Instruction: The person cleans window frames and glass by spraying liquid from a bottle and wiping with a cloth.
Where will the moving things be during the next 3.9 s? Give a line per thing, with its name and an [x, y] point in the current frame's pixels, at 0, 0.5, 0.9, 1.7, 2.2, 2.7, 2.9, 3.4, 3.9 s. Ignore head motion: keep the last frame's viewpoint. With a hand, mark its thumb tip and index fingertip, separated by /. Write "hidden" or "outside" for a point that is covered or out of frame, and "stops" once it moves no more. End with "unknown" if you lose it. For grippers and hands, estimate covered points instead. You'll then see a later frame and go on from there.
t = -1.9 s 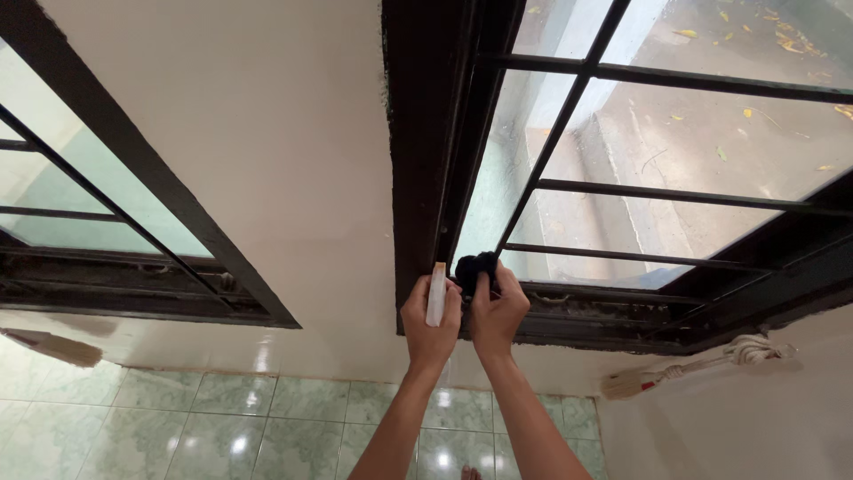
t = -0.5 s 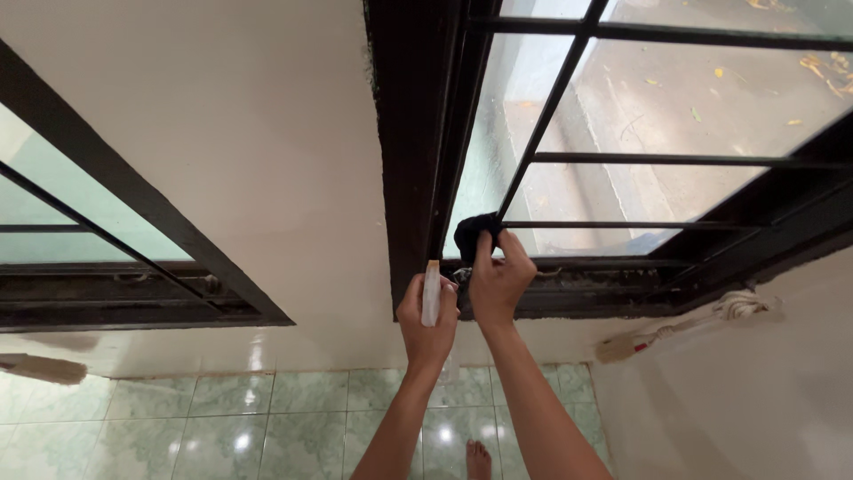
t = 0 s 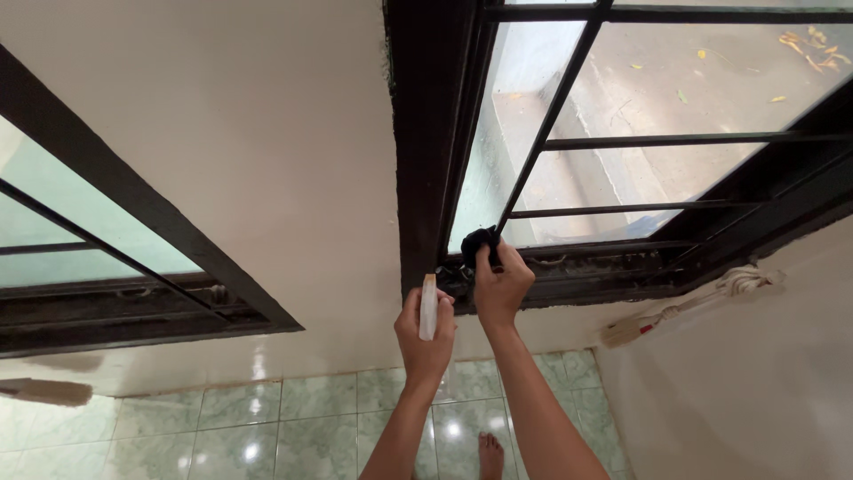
clear spray bottle with white trigger head: [428, 311] [443, 305] [466, 295] [529, 290] [559, 299] [565, 299] [563, 300] [543, 317] [535, 321]
dark navy cloth: [480, 245] [489, 227] [518, 248] [583, 284] [598, 289] [593, 284] [586, 289] [576, 312] [569, 321]
left hand: [446, 297]/[445, 301] [463, 294]/[462, 297] [487, 286]/[486, 286] [543, 282]/[541, 287] [579, 291]/[569, 290] [589, 292]/[570, 276] [576, 291]/[564, 277] [555, 304]/[547, 301] [554, 314]/[543, 308]
right hand: [485, 241]/[487, 238] [498, 224]/[499, 212] [534, 248]/[525, 246] [590, 276]/[588, 277] [610, 277]/[592, 275] [616, 280]/[586, 267] [601, 288]/[579, 272] [607, 307]/[582, 294] [602, 317]/[580, 306]

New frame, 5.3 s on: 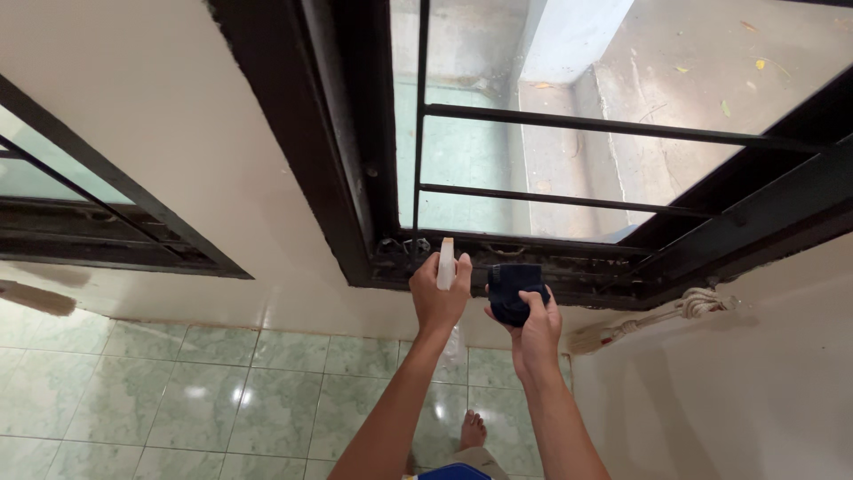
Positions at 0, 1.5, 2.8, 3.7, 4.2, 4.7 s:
clear spray bottle with white trigger head: [446, 268] [649, 274] [374, 259] [363, 250] [374, 258] [386, 259]
dark navy cloth: [516, 292] [706, 297] [420, 234] [421, 235] [432, 234] [420, 237]
left hand: [467, 255]/[459, 276] [674, 268]/[661, 284] [392, 245]/[391, 251] [383, 239]/[381, 245] [395, 249]/[394, 251] [405, 248]/[406, 252]
right hand: [524, 291]/[519, 277] [710, 301]/[716, 286] [415, 252]/[416, 215] [409, 236]/[422, 235] [431, 249]/[426, 220] [432, 248]/[423, 221]

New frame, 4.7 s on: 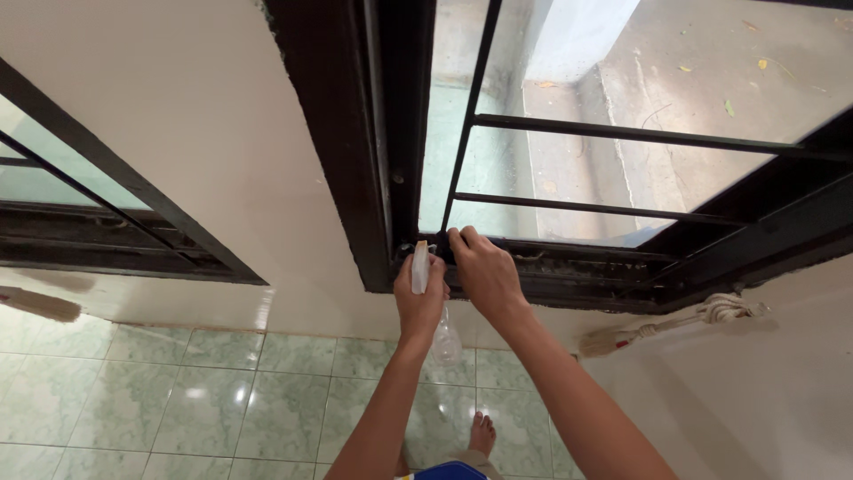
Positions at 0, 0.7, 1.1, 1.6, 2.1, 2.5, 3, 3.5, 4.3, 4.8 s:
clear spray bottle with white trigger head: [420, 271] [432, 272] [458, 276] [464, 286] [493, 286] [488, 288] [525, 272] [555, 271] [576, 272] [602, 272]
dark navy cloth: [453, 248] [456, 247] [480, 248] [511, 250] [539, 253] [549, 251] [595, 250] [630, 250] [685, 255] [702, 252]
left hand: [439, 260]/[440, 263] [451, 260]/[450, 266] [478, 264]/[475, 269] [484, 277]/[482, 279] [513, 277]/[512, 279] [506, 278]/[505, 281] [542, 264]/[541, 265] [575, 263]/[573, 264] [595, 264]/[595, 267] [623, 267]/[621, 268]
right hand: [465, 259]/[457, 232] [459, 254]/[460, 243] [492, 252]/[488, 238] [518, 254]/[518, 248] [545, 255]/[539, 235] [550, 254]/[548, 244] [595, 252]/[594, 240] [618, 252]/[618, 239] [692, 257]/[692, 244] [707, 255]/[707, 240]

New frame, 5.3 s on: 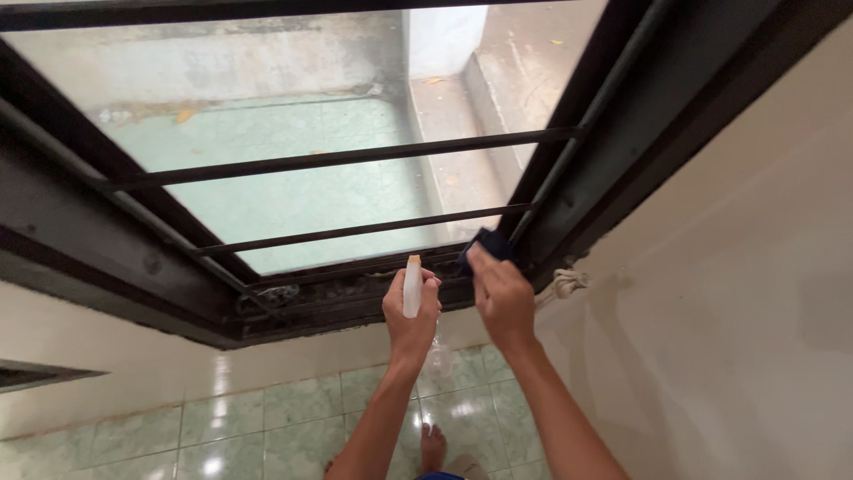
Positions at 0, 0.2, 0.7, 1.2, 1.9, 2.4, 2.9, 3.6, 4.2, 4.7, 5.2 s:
clear spray bottle with white trigger head: [412, 289] [434, 287] [476, 304] [442, 332] [519, 307] [523, 281] [559, 268] [539, 285] [535, 283] [505, 286] [490, 292]
dark navy cloth: [486, 249] [510, 291] [532, 293] [499, 336] [562, 319] [574, 295] [592, 295] [594, 304] [582, 295] [555, 228] [538, 254]
left hand: [433, 278]/[432, 280] [456, 277]/[455, 279] [508, 302]/[498, 292] [474, 322]/[470, 325] [550, 311]/[537, 303] [549, 274]/[534, 273] [578, 260]/[572, 258] [557, 273]/[550, 294] [556, 273]/[548, 287] [522, 276]/[522, 276] [508, 282]/[508, 282]
right hand: [477, 270]/[471, 249] [521, 289]/[521, 267] [577, 301]/[553, 286] [533, 316]/[496, 301] [572, 300]/[549, 286] [594, 291]/[569, 264] [618, 293]/[596, 271] [601, 304]/[598, 285] [592, 300]/[586, 274] [558, 241]/[563, 216] [561, 266]/[534, 229]

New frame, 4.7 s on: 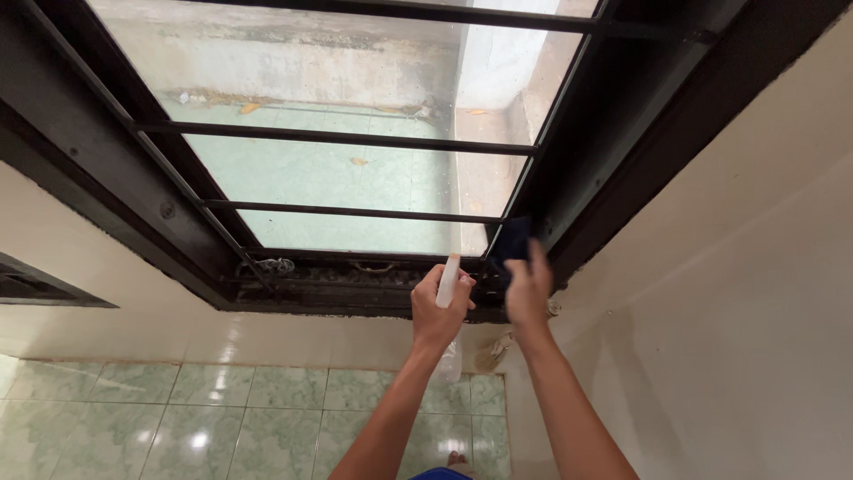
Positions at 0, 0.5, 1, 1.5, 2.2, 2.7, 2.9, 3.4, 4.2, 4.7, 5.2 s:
clear spray bottle with white trigger head: [448, 284] [433, 287] [430, 293] [429, 305] [425, 302] [430, 295] stops
dark navy cloth: [514, 245] [489, 264] [480, 263] [475, 264] [482, 229] [476, 249] [474, 253] [485, 225] [477, 256] [485, 225] [473, 260]
left hand: [464, 278]/[466, 278] [451, 281]/[453, 282] [448, 287]/[450, 288] [447, 298]/[451, 300] [442, 296]/[445, 299] [448, 289]/[451, 289] stops
right hand: [513, 257]/[526, 236] [507, 278]/[491, 240] [486, 261]/[484, 259] [482, 263]/[484, 263] [494, 226]/[494, 230] [485, 247]/[491, 254] [482, 254]/[485, 259] [495, 225]/[497, 231] [487, 256]/[488, 261] [495, 222]/[494, 225] [482, 259]/[482, 264]

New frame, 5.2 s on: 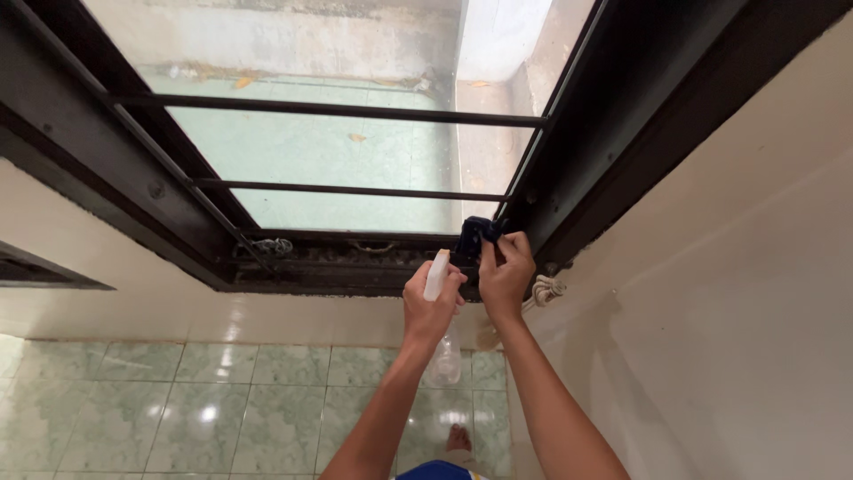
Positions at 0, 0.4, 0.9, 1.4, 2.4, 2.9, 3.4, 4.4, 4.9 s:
clear spray bottle with white trigger head: [436, 277] [427, 285] [465, 294] [449, 288] [478, 280] [466, 289] [446, 292] [438, 276] [435, 272]
dark navy cloth: [476, 237] [509, 260] [513, 300] [488, 308] [510, 321] [505, 319] [505, 279] [476, 265] [478, 259]
left hand: [455, 273]/[457, 273] [447, 278]/[451, 281] [500, 301]/[482, 290] [470, 286]/[461, 282] [493, 275]/[484, 286] [484, 286]/[483, 300] [465, 290]/[468, 291] [456, 277]/[453, 271] [453, 271]/[452, 270]
right hand: [486, 236]/[486, 242] [520, 271]/[513, 267] [540, 306]/[518, 288] [504, 304]/[492, 292] [516, 321]/[513, 306] [512, 325]/[511, 306] [520, 289]/[513, 262] [482, 270]/[485, 263] [488, 262]/[489, 258]

